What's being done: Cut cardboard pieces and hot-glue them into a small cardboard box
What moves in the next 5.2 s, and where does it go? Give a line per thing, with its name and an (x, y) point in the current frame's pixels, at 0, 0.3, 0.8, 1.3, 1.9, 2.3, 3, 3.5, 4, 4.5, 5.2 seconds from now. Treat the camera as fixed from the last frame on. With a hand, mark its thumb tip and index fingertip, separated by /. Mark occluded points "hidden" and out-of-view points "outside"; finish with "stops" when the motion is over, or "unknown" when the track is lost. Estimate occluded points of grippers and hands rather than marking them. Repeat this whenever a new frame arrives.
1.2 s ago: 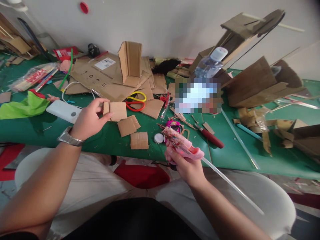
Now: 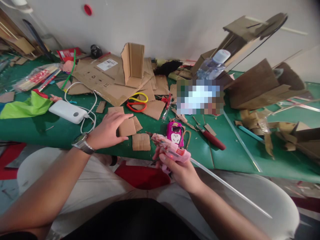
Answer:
pink hot glue gun: (171, 149) (160, 149) (176, 142) (164, 147) (157, 149) (166, 144) (162, 147) (162, 147) (166, 144) (171, 143) (182, 141)
small cardboard square: (127, 127) (118, 116) (132, 120) (132, 120) (124, 124) (123, 123) (132, 132) (127, 142) (135, 146) (137, 146) (151, 148)
small cardboard square: (141, 142) (141, 142) (132, 141) (135, 142) (135, 142) (135, 142) (141, 149) (142, 149) (148, 147) (150, 146) (147, 145)
left hand: (126, 136)/(132, 116) (122, 122)/(121, 106) (133, 134)/(132, 130) (132, 129)/(132, 125) (123, 132)/(124, 120) (119, 123)/(123, 119) (132, 141)/(133, 122) (123, 149)/(136, 131) (139, 155)/(144, 137) (140, 154)/(142, 141) (147, 158)/(150, 139)
right hand: (159, 153)/(155, 150) (153, 155)/(146, 148) (164, 146)/(159, 143) (154, 152)/(148, 148) (147, 155)/(139, 148) (154, 149)/(151, 149) (150, 152)/(145, 144) (150, 153)/(147, 142) (152, 149)/(151, 140) (156, 148)/(154, 140) (166, 143)/(163, 137)

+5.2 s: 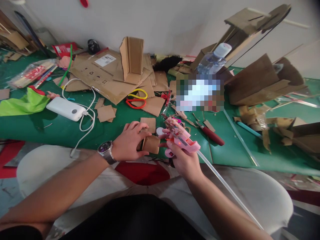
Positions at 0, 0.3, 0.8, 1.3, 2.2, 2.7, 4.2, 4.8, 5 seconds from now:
pink hot glue gun: (182, 137) (188, 137) (153, 143) (161, 141) stops
small cardboard square: (151, 144) (143, 133) (120, 137) (131, 135) stops
left hand: (147, 154)/(151, 136) (140, 142)/(142, 125) (117, 144)/(123, 130) (133, 147)/(135, 127) (135, 150)/(138, 131) stops
right hand: (166, 139)/(164, 133) (171, 137)/(169, 135) (139, 152)/(141, 131) (147, 149)/(148, 132) unknown

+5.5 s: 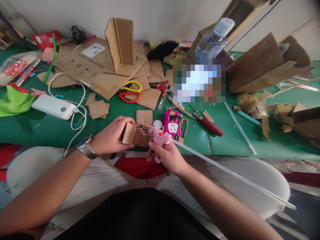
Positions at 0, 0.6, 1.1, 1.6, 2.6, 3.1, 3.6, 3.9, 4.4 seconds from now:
pink hot glue gun: (158, 136) (161, 136) (163, 134) (175, 131) (178, 131) (180, 131) (178, 131) stops
small cardboard square: (129, 133) (131, 134) (144, 142) (137, 143) (134, 147) (134, 148) (137, 146) (140, 148) (142, 148)
small cardboard square: (141, 137) (141, 137) (150, 143) (154, 144) (157, 148) stops
left hand: (133, 144)/(134, 125) (134, 144)/(136, 123) (140, 149)/(147, 133) (145, 155)/(148, 133) (146, 168)/(146, 133) (147, 165)/(146, 136) (147, 166)/(145, 135) stops
right hand: (145, 143)/(149, 149) (145, 142)/(147, 140) (140, 146)/(151, 121) (152, 139)/(160, 133) (157, 143)/(165, 134) stops

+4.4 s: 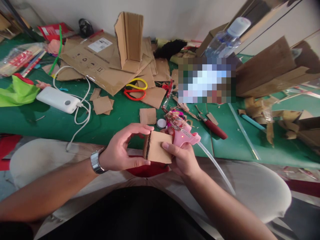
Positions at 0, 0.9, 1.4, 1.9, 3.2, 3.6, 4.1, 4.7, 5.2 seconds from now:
small cardboard square: (146, 146) (142, 146) (142, 146) (141, 146) (138, 142) (132, 134) (137, 141) (138, 147) (139, 148)
small cardboard square: (161, 147) (158, 147) (158, 147) (158, 146) (155, 143) (143, 121) (149, 131) (153, 138) (159, 128)
left hand: (150, 167)/(149, 133) (151, 170)/(149, 134) (151, 167)/(150, 135) (151, 164)/(151, 134) (147, 160)/(146, 130) (129, 124)/(135, 117) (134, 125)/(141, 124) (139, 137)/(142, 128) (141, 141)/(142, 131)
right hand: (161, 143)/(169, 134) (160, 143)/(167, 134) (158, 142)/(166, 134) (158, 141)/(166, 133) (162, 136)/(168, 130) (164, 135)/(164, 133) (158, 138)/(162, 128) (158, 138)/(161, 133) (161, 136)/(165, 136)

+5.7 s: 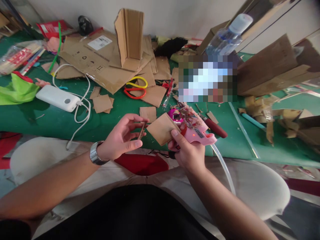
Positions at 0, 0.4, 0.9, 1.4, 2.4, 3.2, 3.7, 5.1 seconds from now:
pink hot glue gun: (196, 128) (197, 129) (177, 130) (183, 133) (178, 140) stops
small cardboard square: (142, 131) (137, 127) (132, 122) (134, 122) (138, 138) stops
small cardboard square: (162, 129) (164, 126) (155, 130) (153, 128) stops
left hand: (142, 144)/(142, 122) (141, 144)/(138, 118) (136, 139)/(130, 112) (139, 137)/(131, 112) (143, 166)/(137, 124) (144, 165)/(139, 125) (143, 167)/(138, 126) (143, 168)/(138, 126)
right hand: (170, 129)/(174, 131) (170, 127)/(175, 129) (158, 134)/(163, 120) (163, 135)/(166, 143) (160, 147)/(155, 138) (156, 149)/(152, 136) stops

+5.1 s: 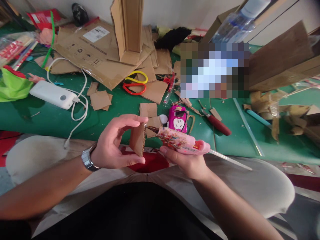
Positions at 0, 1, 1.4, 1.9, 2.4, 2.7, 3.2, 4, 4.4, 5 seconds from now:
right hand: (157, 147)/(154, 135) (158, 148)/(154, 135) (158, 149)/(154, 136) (158, 149)/(154, 136) (158, 150)/(154, 137) (157, 149)/(152, 138) (157, 149)/(154, 136) (159, 149)/(158, 143) (158, 151)/(158, 147) (157, 150)/(159, 151)

